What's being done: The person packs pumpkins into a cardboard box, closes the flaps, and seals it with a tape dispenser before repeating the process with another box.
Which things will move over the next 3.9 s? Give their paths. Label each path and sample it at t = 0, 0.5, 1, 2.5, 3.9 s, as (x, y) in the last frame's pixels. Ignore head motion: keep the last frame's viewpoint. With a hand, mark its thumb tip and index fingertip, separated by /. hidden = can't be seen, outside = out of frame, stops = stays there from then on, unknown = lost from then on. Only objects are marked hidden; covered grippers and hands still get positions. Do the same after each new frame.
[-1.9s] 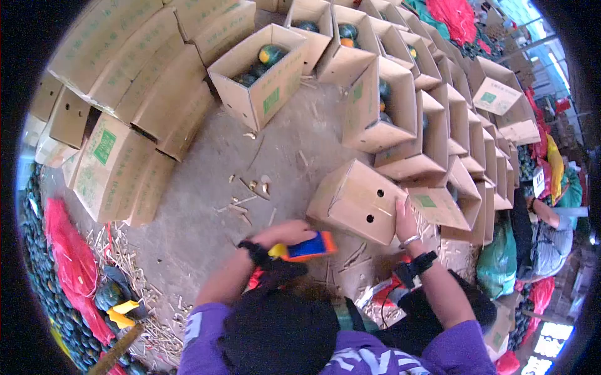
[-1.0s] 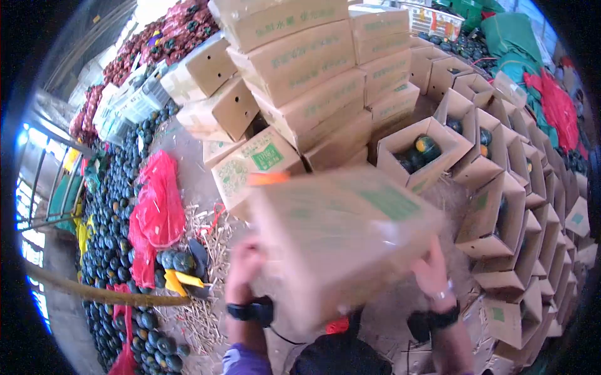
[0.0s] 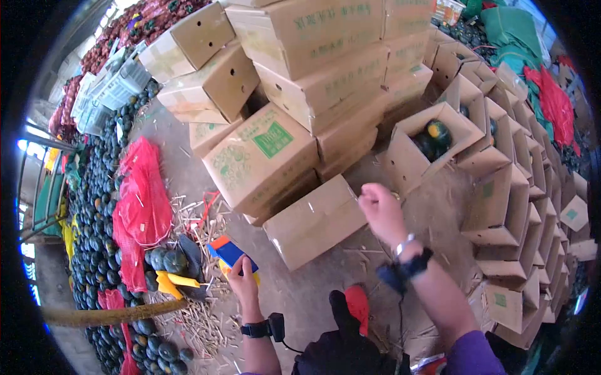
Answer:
blue and orange tape dispenser: (231, 257) (254, 266) (178, 177) (360, 262) (375, 271)
cardboard pumpkin box: (315, 222) (313, 247) (240, 132) (255, 142) (255, 142)
cardboard pumpkin box: (430, 150) (430, 150) (430, 150) (458, 263) (460, 276)
green pumpkin with an orange patch: (437, 131) (437, 131) (437, 131) (446, 255) (452, 271)
left hand: (245, 260)/(248, 258) (271, 285)/(272, 277) (194, 188)/(195, 182) (333, 256)/(351, 247) (354, 266)/(358, 269)
right hand: (360, 198)/(366, 188) (349, 260)/(360, 213) (389, 174)/(399, 138) (454, 269)/(462, 258) (444, 268)/(444, 253)

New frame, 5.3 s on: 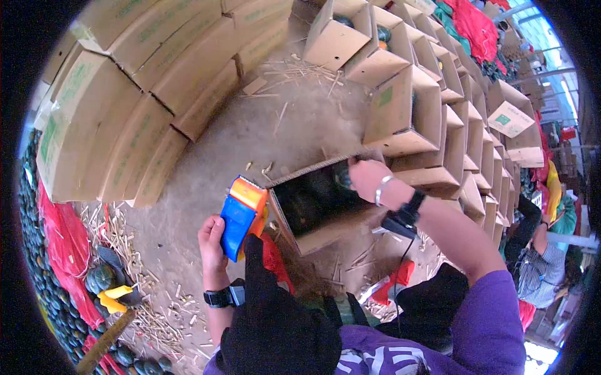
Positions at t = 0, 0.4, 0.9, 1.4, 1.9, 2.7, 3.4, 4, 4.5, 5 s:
blue and orange tape dispenser: (242, 217) (245, 217) (245, 217) (245, 217) (243, 219) (307, 203) (332, 244) (332, 210) (323, 199) (330, 205)
cardboard pumpkin box: (324, 202) (324, 202) (324, 202) (324, 202) (324, 202) (347, 209) (365, 198) (335, 202) (341, 202) (353, 194)
green pumpkin with an orange patch: (349, 178) (347, 175) (347, 181) (343, 192) (346, 189) (353, 186) (353, 186) hidden hidden hidden
left hand: (219, 218)/(226, 223) (220, 218)/(226, 223) (220, 217)/(227, 222) (221, 218)/(226, 223) (218, 220)/(224, 224) (285, 203)/(280, 197) (323, 243)/(319, 231) (319, 200)/(311, 198) (306, 190)/(303, 195) (320, 192)/(310, 196)
right hand: (357, 182)/(359, 179) (341, 187)/(352, 153) (346, 191)/(355, 169) (351, 210)/(337, 175) (347, 188)/(355, 184) (357, 226)/(369, 182) (355, 117)/(354, 113) (344, 169)/(343, 164) (349, 188)/(351, 174) (352, 188)/(339, 189)

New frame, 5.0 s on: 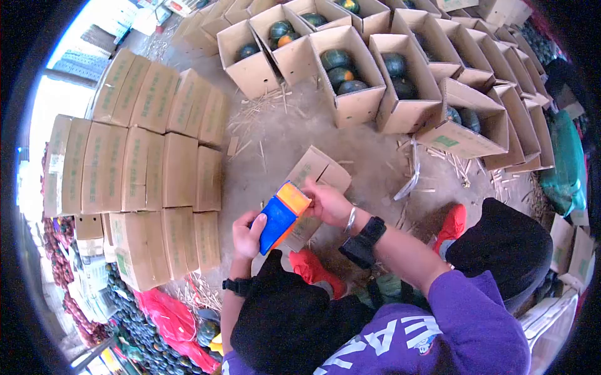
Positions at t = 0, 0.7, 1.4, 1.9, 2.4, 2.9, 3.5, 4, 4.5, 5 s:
blue and orange tape dispenser: (283, 217) (304, 197) (269, 245) (288, 208) (279, 244) (296, 226) (331, 246) (308, 241) (316, 221) (290, 204)
cardboard pumpkin box: (312, 192) (318, 193) (321, 194) (353, 209) (347, 174) (342, 185) (337, 171) (344, 173) (344, 173) (353, 180)
left hand: (263, 216)/(265, 219) (302, 186)/(291, 190) (266, 245)/(267, 245) (279, 187)/(286, 195) (268, 229)/(280, 230) (281, 214)/(294, 212) (320, 234)/(329, 233) (296, 231)/(302, 232) (306, 220)/(307, 220) (272, 191)/(284, 195)
right hand: (304, 190)/(298, 196) (336, 157)/(345, 159) (349, 159)/(341, 165) (381, 241)/(378, 235) (355, 140)/(350, 132) (328, 231)/(314, 222) (304, 209)/(295, 194) (338, 214)/(337, 212) (363, 143)/(369, 145) (373, 155)/(368, 166)

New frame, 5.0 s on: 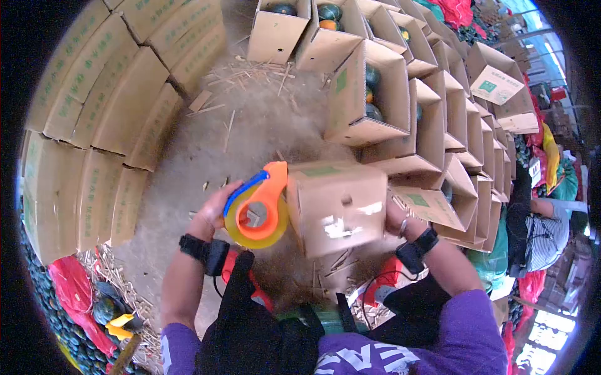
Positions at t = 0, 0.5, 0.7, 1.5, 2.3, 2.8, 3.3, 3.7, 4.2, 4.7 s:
blue and orange tape dispenser: (256, 208) (258, 212) (251, 228) (283, 247) (175, 207) hidden (72, 275) (195, 262) (275, 218) (267, 270)
cardboard pumpkin box: (336, 208) (339, 203) (338, 189) (359, 191) (275, 188) hidden hidden hidden hidden hidden
cardboard pumpkin box: (368, 96) (368, 96) (368, 96) (368, 96) (368, 96) (368, 96) (371, 99) (324, 165) (289, 213) (300, 227)
left hand: (240, 183)/(252, 194) (237, 188)/(252, 204) (230, 203)/(246, 219) (297, 229)/(296, 225) (209, 218)/(213, 213) unknown
right hand: (371, 193)/(357, 199) (320, 221)/(300, 188) (325, 164)/(345, 146) (398, 187)/(406, 173) (339, 194)/(345, 166) unknown

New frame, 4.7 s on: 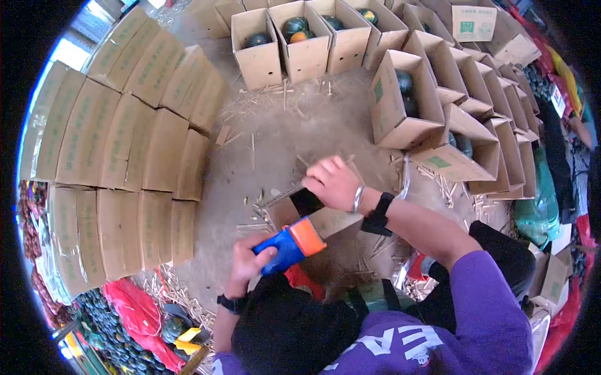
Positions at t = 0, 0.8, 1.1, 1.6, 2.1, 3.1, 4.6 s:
blue and orange tape dispenser: (289, 247) (300, 211) (319, 204) (323, 205) (257, 232) (278, 213) (303, 216)
cardboard pumpkin box: (315, 208) (340, 196) (340, 196) (328, 202) (297, 205) (333, 195) (327, 178)
left hand: (274, 244)/(271, 230) (287, 204)/(283, 201) (320, 200)/(301, 204) (326, 202)/(303, 202) (256, 230)/(256, 226) (264, 197)/(277, 199) (295, 207)/(295, 207)
right hand: (317, 191)/(307, 183) (334, 192)/(320, 197) (390, 172)/(386, 177) (351, 182)/(356, 185) (348, 177)/(336, 182) (384, 207)/(380, 199) (340, 190)/(335, 191)

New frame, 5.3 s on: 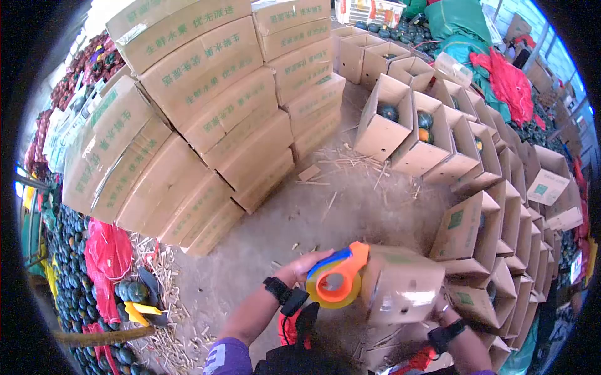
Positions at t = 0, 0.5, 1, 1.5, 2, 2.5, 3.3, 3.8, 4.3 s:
blue and orange tape dispenser: (335, 277) (330, 287) (371, 324) (336, 258) (276, 288) (250, 303) (327, 298) (404, 294) (373, 318)
cardboard pumpkin box: (402, 284) (403, 285) (413, 277) (384, 265) (333, 264) (231, 252) (245, 263) stops
cardboard pumpkin box: (467, 234) (467, 234) (467, 234) (467, 234) (467, 234) (467, 234) (423, 272) (382, 294) (379, 293)
left hand: (331, 251)/(340, 260) (318, 264)/(331, 277) (381, 306)/(384, 311) (350, 253)/(338, 254) (280, 265)/(287, 268) (227, 287)/(242, 281) (313, 312)/(316, 292) (397, 293)/(395, 282) (365, 313)/(365, 303)
right hand: (420, 290)/(418, 286) (399, 285)/(390, 260) (444, 277)/(446, 296) (415, 271)/(428, 249) (385, 266)/(384, 259) (279, 308)/(278, 293) (394, 300)/(397, 296) (401, 328)/(422, 309) (417, 290)/(416, 281)

